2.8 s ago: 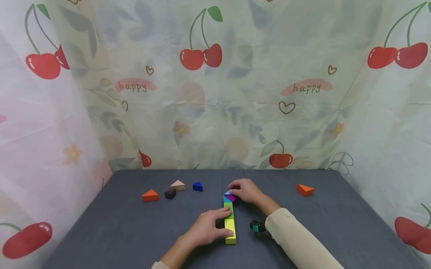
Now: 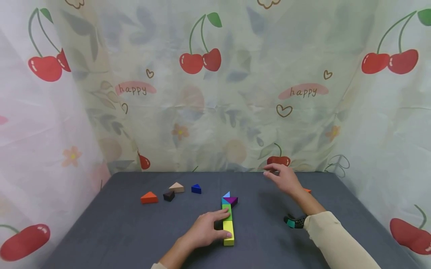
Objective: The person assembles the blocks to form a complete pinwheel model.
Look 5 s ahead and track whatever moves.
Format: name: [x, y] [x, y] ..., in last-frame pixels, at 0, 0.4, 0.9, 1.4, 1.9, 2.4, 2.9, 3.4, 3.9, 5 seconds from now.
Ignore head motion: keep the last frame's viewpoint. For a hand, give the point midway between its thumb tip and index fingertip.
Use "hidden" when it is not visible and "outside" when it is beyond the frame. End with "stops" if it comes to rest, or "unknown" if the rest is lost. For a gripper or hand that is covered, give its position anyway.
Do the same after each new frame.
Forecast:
orange triangular block: [308, 191] [308, 191] [308, 191] [302, 192] [302, 191] [297, 190] [285, 186] [275, 181] [265, 179] [240, 183]
right hand: [262, 170] [279, 175] [293, 185] [300, 188] [299, 189] [293, 188] [281, 184] [272, 180] [263, 178] [240, 180]

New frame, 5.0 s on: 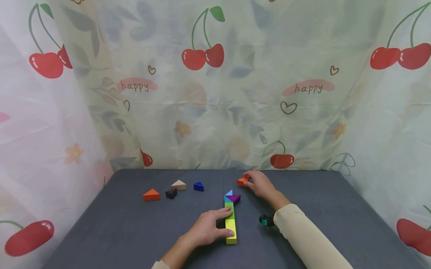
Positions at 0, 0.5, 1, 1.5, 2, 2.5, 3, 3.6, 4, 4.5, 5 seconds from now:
orange triangular block: [243, 182] [236, 184] [235, 184] [233, 185] [229, 186] [228, 188] stops

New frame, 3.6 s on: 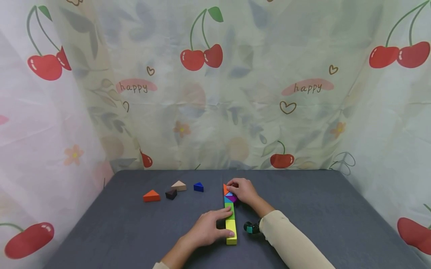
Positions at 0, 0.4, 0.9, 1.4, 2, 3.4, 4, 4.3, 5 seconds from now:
right hand: [227, 185] [227, 184] [228, 185] [227, 186] [227, 186] [238, 197] [233, 212] [231, 215] [230, 218]

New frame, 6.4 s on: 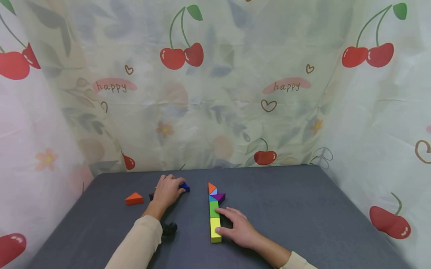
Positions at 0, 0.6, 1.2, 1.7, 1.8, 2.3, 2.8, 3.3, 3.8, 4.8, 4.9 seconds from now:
dark blue triangular block: [185, 187] [190, 188] [202, 193] [204, 193] stops
left hand: [187, 184] [193, 185] [204, 190] [205, 189] [205, 189] [207, 188] [207, 189] [207, 188] [198, 184] [172, 181] [171, 182]

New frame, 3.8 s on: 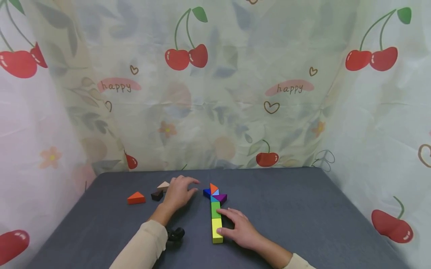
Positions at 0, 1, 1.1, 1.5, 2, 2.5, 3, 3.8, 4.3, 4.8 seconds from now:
natural wood triangular block: [164, 186] [164, 186] [164, 186] [168, 185] [170, 184] [178, 185] [186, 190] [195, 196] [196, 196] [199, 195]
left hand: [199, 185] [174, 181] [173, 182] [172, 183] [175, 181] [181, 182] [190, 188] [199, 192] [199, 191] [202, 191]

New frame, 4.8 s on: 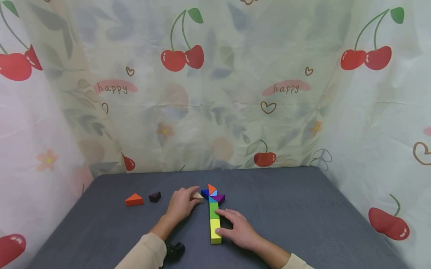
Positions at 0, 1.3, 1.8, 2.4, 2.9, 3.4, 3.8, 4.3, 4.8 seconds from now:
left hand: [200, 192] [204, 190] [205, 190] [205, 190] [195, 193] [180, 196] [169, 195] [162, 195] [161, 195]

